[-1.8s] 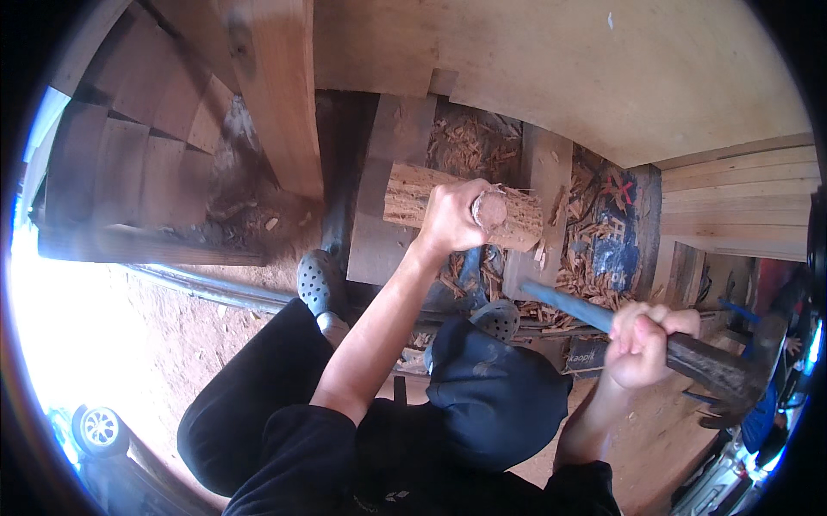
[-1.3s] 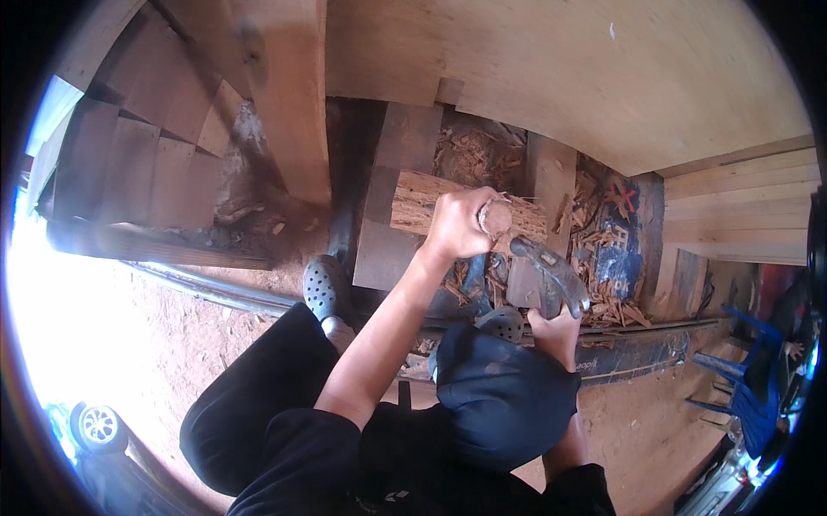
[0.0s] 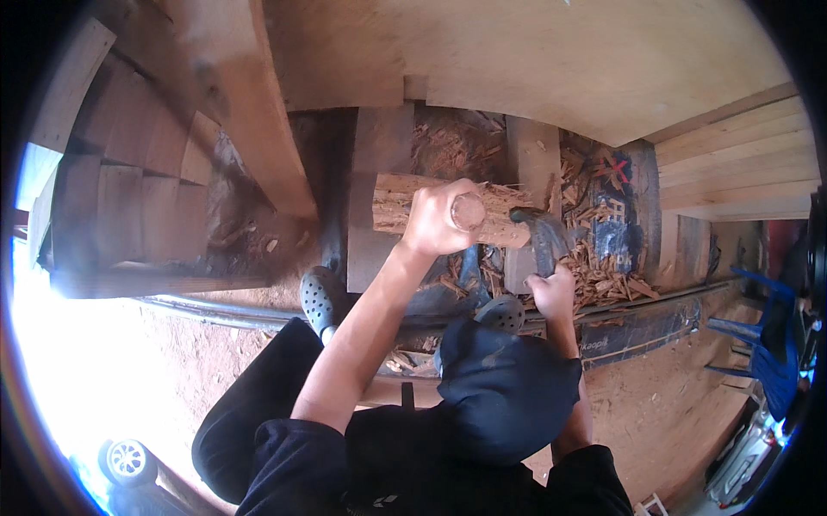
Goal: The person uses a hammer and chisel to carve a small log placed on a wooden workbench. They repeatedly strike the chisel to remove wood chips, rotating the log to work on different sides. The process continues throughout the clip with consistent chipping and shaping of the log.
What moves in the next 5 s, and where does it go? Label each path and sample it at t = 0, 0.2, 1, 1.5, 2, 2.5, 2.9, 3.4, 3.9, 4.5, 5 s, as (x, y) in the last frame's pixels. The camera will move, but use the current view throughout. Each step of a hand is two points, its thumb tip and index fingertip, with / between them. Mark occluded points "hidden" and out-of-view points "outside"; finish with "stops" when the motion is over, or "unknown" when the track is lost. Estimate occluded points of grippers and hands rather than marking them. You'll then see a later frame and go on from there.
claw hammer with blue handle: (545, 261) (558, 257) (555, 289) (548, 278) (617, 214) (641, 245) (656, 251) (640, 205) (626, 204) (631, 196) (649, 210)
wooden-handled chisel: (463, 213) (465, 214) (429, 204) (453, 199) (458, 201) (458, 205) (459, 205) (457, 207) (452, 210) (454, 202) (345, 174)
left hand: (482, 218)/(475, 200) (478, 218)/(478, 200) (454, 223)/(456, 202) (471, 209)/(467, 193) (472, 213)/(472, 193) (474, 212)/(472, 195) (473, 214)/(472, 197) (473, 215)/(471, 198) (464, 232)/(480, 216) (463, 229)/(477, 200) (364, 165)/(350, 153)
right hand: (533, 277)/(538, 268) (540, 280)/(543, 273) (540, 303)/(542, 298) (535, 293)/(539, 284) (580, 201)/(591, 205) (622, 219)/(634, 224) (637, 227)/(645, 231) (608, 184)/(623, 190) (590, 179)/(607, 186) (603, 177)/(618, 182) (621, 188)/(635, 195)

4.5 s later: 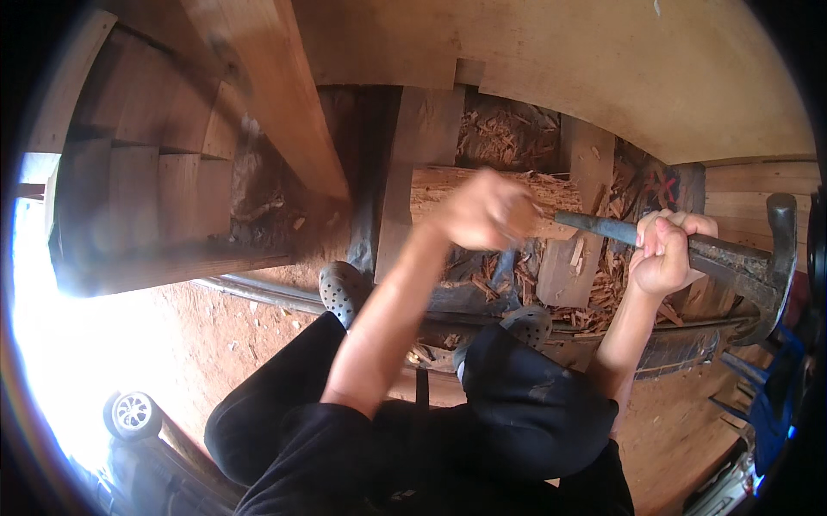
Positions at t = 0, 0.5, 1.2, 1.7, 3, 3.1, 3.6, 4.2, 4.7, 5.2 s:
claw hammer with blue handle: (691, 250) (703, 265) (698, 268) (700, 267) (698, 239) (707, 257) (574, 284) (570, 287) (700, 343) (691, 350)
wooden-handled chisel: (501, 213) (381, 175) (491, 256) (490, 251) (484, 222) (477, 209) (483, 218) (490, 225) (497, 225) (488, 219)
left hand: (506, 244)/(526, 215) (405, 167)/(389, 151) (513, 270)/(517, 250) (513, 260)/(518, 244) (500, 220)/(491, 203) (496, 213)/(485, 199) (500, 226)/(497, 206) (504, 232)/(498, 211) (505, 230)/(502, 206) (498, 226)/(492, 199)
right hand: (667, 221)/(682, 231) (682, 234)/(693, 245) (682, 236)/(692, 247) (684, 236)/(692, 245) (685, 222)/(683, 214) (686, 253)/(685, 242) (566, 320)/(570, 293) (554, 314)/(555, 298) (654, 319)/(658, 334) (642, 305)/(643, 313)

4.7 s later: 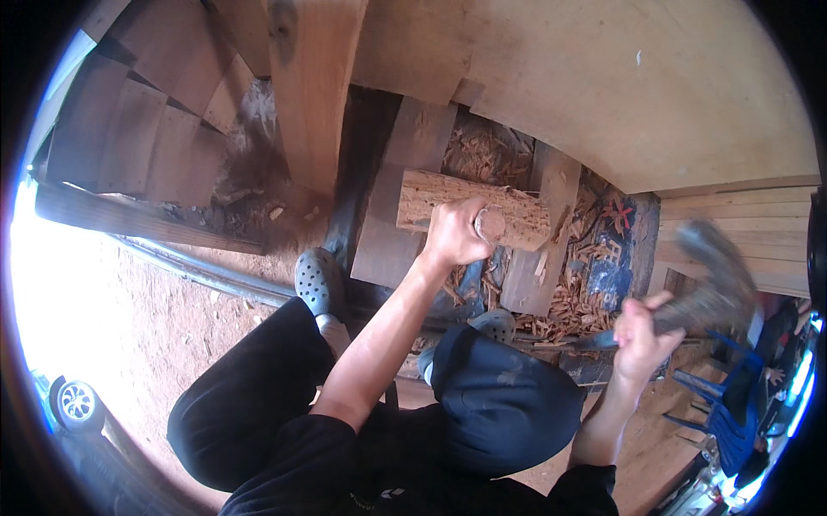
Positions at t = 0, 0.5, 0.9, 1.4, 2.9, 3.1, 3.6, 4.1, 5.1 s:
claw hammer with blue handle: (667, 317) (658, 326) (671, 321) (652, 314) (555, 321) (548, 314) (549, 300) (555, 295) (634, 283)
wooden-handled chisel: (481, 226) (473, 220) (472, 218) (473, 218) (454, 189) (479, 223) (455, 198) (459, 200) (465, 207)
small rough log: (474, 210) (474, 210) (474, 210) (474, 210) (469, 220) (464, 214) (473, 220) (487, 222) (484, 220)
left hand: (488, 230)/(487, 209) (482, 227)/(478, 202) (480, 226)/(477, 203) (480, 226)/(474, 208) (472, 207)/(476, 183) (484, 227)/(495, 203) (465, 215)/(468, 191) (469, 214)/(473, 194) (477, 224)/(481, 198)
right hand: (624, 301)/(629, 313) (612, 291)/(613, 298) (625, 289)/(631, 296) (604, 287)/(607, 287) (540, 332)/(546, 329) (530, 325)/(535, 323) (535, 314)/(538, 314) (540, 304)/(543, 309) (614, 256)/(617, 268)

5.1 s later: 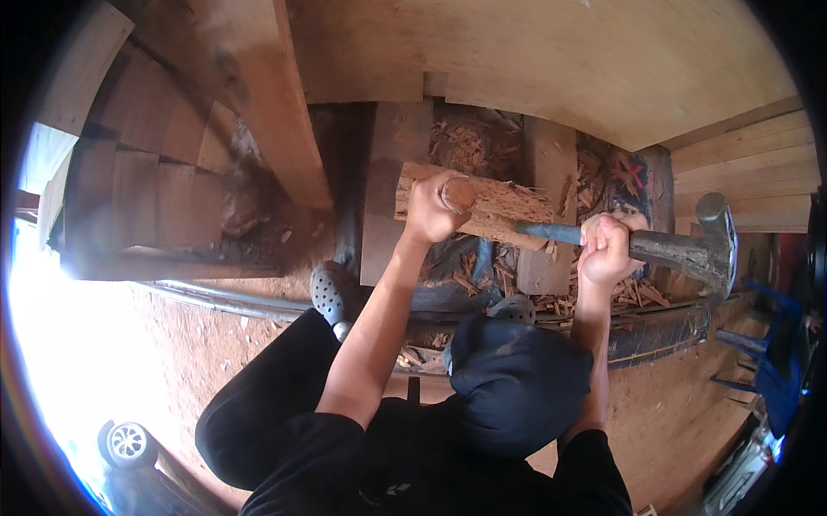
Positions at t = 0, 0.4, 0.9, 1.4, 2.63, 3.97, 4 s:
wooden-handled chisel: (451, 197) (398, 178) (404, 176) (385, 180) (382, 193) (389, 205) (389, 205)
left hand: (466, 212)/(465, 185) (418, 205)/(420, 190) (418, 201)/(426, 176) (403, 186)/(397, 169) (390, 205)/(398, 180) (409, 225)/(405, 200) (410, 225)/(406, 200)

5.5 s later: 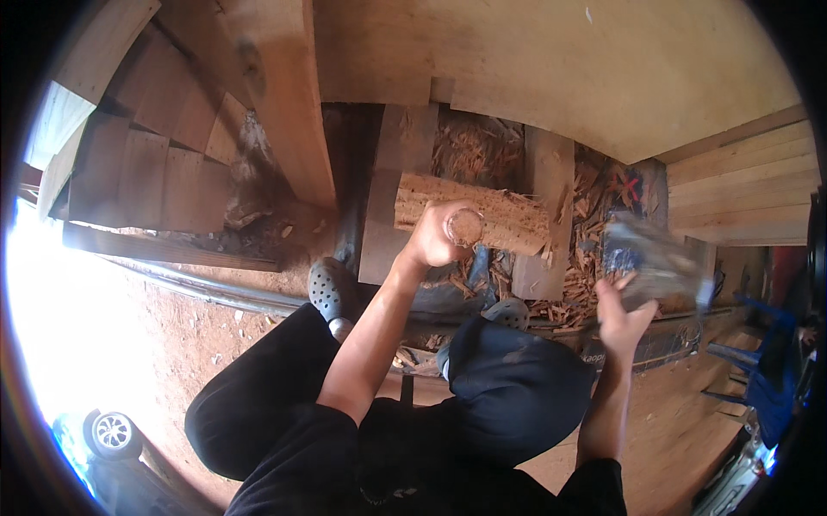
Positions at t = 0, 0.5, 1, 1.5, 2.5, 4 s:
claw hammer with blue handle: (637, 289) (545, 289) (536, 291) (540, 291) (578, 296) (604, 341)
left hand: (468, 249)/(476, 220) (475, 251)/(481, 225) (481, 247)/(483, 220) stops
right hand: (604, 279)/(614, 287) (534, 298)/(540, 284) (518, 306)/(530, 287) (524, 303)/(532, 291) (561, 306)/(568, 296) (559, 314)/(560, 311)

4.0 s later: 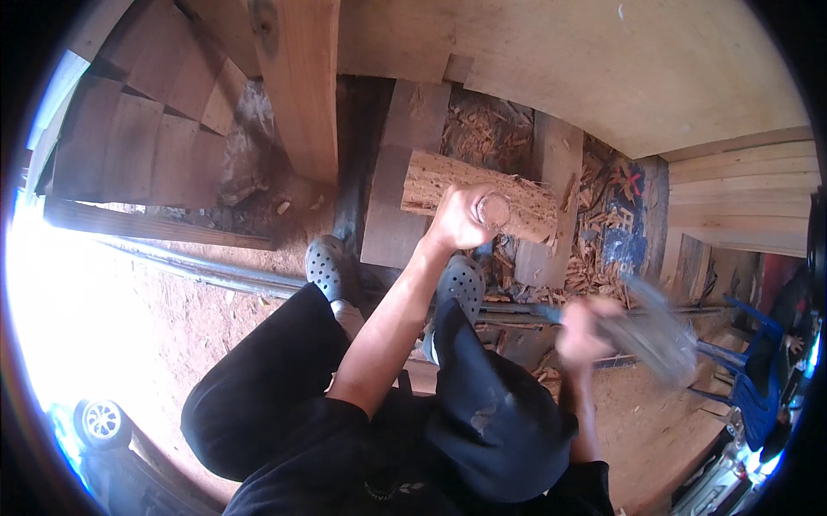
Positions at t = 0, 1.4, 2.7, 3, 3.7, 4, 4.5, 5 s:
claw hammer with blue handle: (618, 330) (581, 264) (559, 260) (552, 256) (544, 250) stops
wooden-handled chisel: (486, 213) (480, 199) (483, 202) (483, 203) (463, 182) (488, 203) (470, 189) (468, 184)
left hand: (497, 227)/(498, 205) (486, 216)/(489, 202) (490, 219)/(495, 195) (491, 219)/(495, 191) (473, 214)/(484, 192) (489, 221)/(498, 196) (478, 214)/(487, 187) (476, 210)/(483, 186)
right hand: (575, 302)/(576, 298) (560, 273)/(561, 276) (544, 255)/(553, 262) (537, 255)/(571, 241) (535, 262)/(560, 236) stops

